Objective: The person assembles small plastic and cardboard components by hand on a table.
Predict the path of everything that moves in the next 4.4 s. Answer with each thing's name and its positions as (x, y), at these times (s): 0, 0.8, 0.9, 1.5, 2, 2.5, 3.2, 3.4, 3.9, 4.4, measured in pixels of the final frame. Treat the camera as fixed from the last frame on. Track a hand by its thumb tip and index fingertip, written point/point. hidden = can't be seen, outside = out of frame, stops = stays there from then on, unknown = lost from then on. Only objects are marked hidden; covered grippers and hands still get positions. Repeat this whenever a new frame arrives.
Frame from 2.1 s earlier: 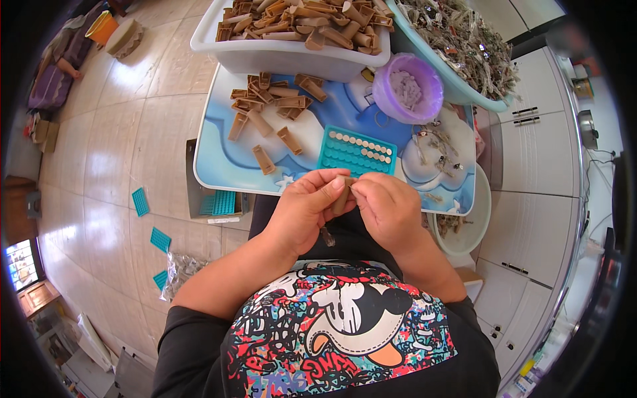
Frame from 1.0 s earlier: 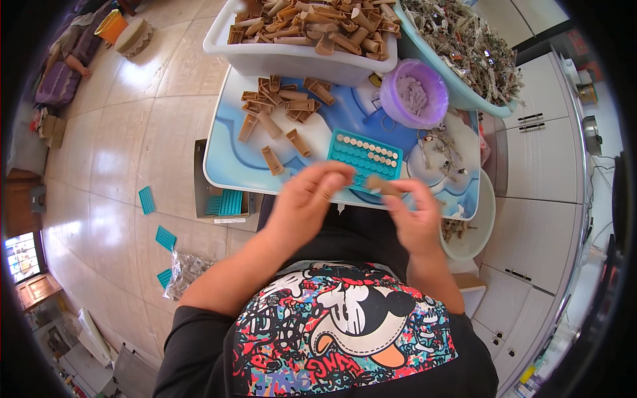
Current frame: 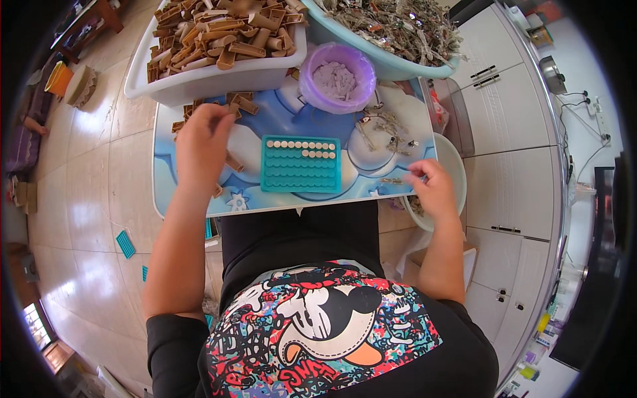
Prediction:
brown plastic casing: hidden (311, 194) (310, 194) (294, 191) (298, 197) (302, 197) (293, 201) (293, 202) (293, 199) (291, 195)
bundled string light with small circuit board: (392, 181) (342, 215) (320, 247) (303, 247) (307, 236) (308, 242) (296, 235) (298, 239) (293, 226) (298, 224)
left hand: (226, 120)/(227, 117) (316, 177)/(337, 186) (315, 183)/(333, 187) (304, 186)/(317, 181) (313, 197)/(321, 191) (307, 199)/(315, 182) (279, 186)/(300, 172) (287, 188)/(300, 175) (283, 187)/(295, 173) (282, 187)/(289, 166)
right hand: (409, 174)/(414, 169) (366, 208)/(368, 198) (343, 239)/(342, 230) (323, 244)/(325, 236) (336, 204)/(342, 195) (329, 201)/(331, 196) (306, 187)/(307, 184) (307, 188)/(307, 184) (304, 195)/(307, 188) (299, 199)/(302, 193)

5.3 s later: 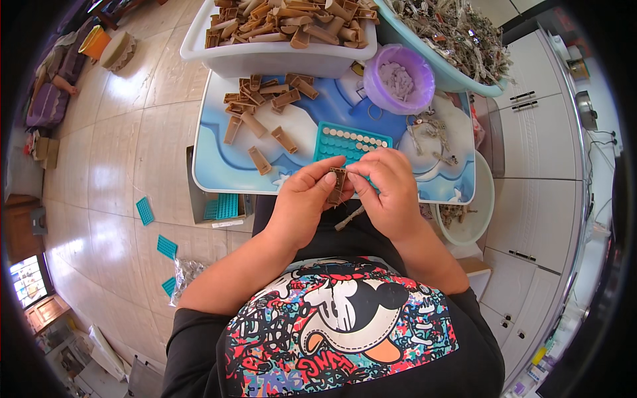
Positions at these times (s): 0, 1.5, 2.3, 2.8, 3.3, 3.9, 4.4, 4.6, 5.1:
bundled string light with small circuit board: (348, 219) (332, 218) (342, 212) (343, 213) (340, 212) stops
silver button battery: (385, 153) (385, 153) (385, 151) (351, 173) (348, 173) stops
silver button battery: (379, 150) (379, 150) (379, 150) (379, 150) (379, 147) (347, 172) stops
right hand: (353, 179)/(360, 173) (341, 191)/(342, 183) (389, 154)/(393, 150) (356, 179)/(363, 174) (381, 152)/(385, 145) (353, 179)/(358, 172) (380, 152)/(383, 144) stops

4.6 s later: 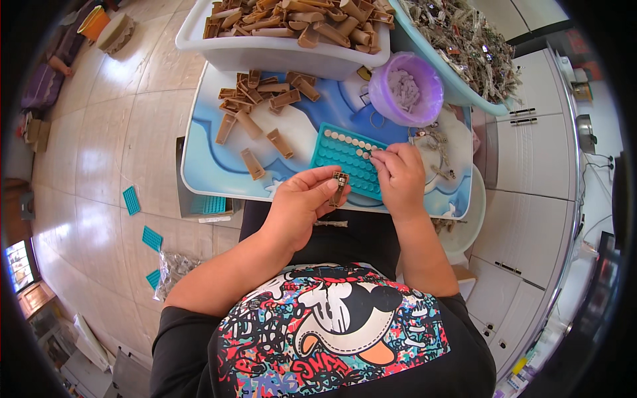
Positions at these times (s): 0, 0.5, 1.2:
brown plastic casing: (338, 188) (337, 187) (326, 191)
silver button battery: (371, 156) (372, 156) (328, 182)
right hand: (376, 160)/(379, 155) (377, 160)/(380, 154) (333, 188)/(340, 182)

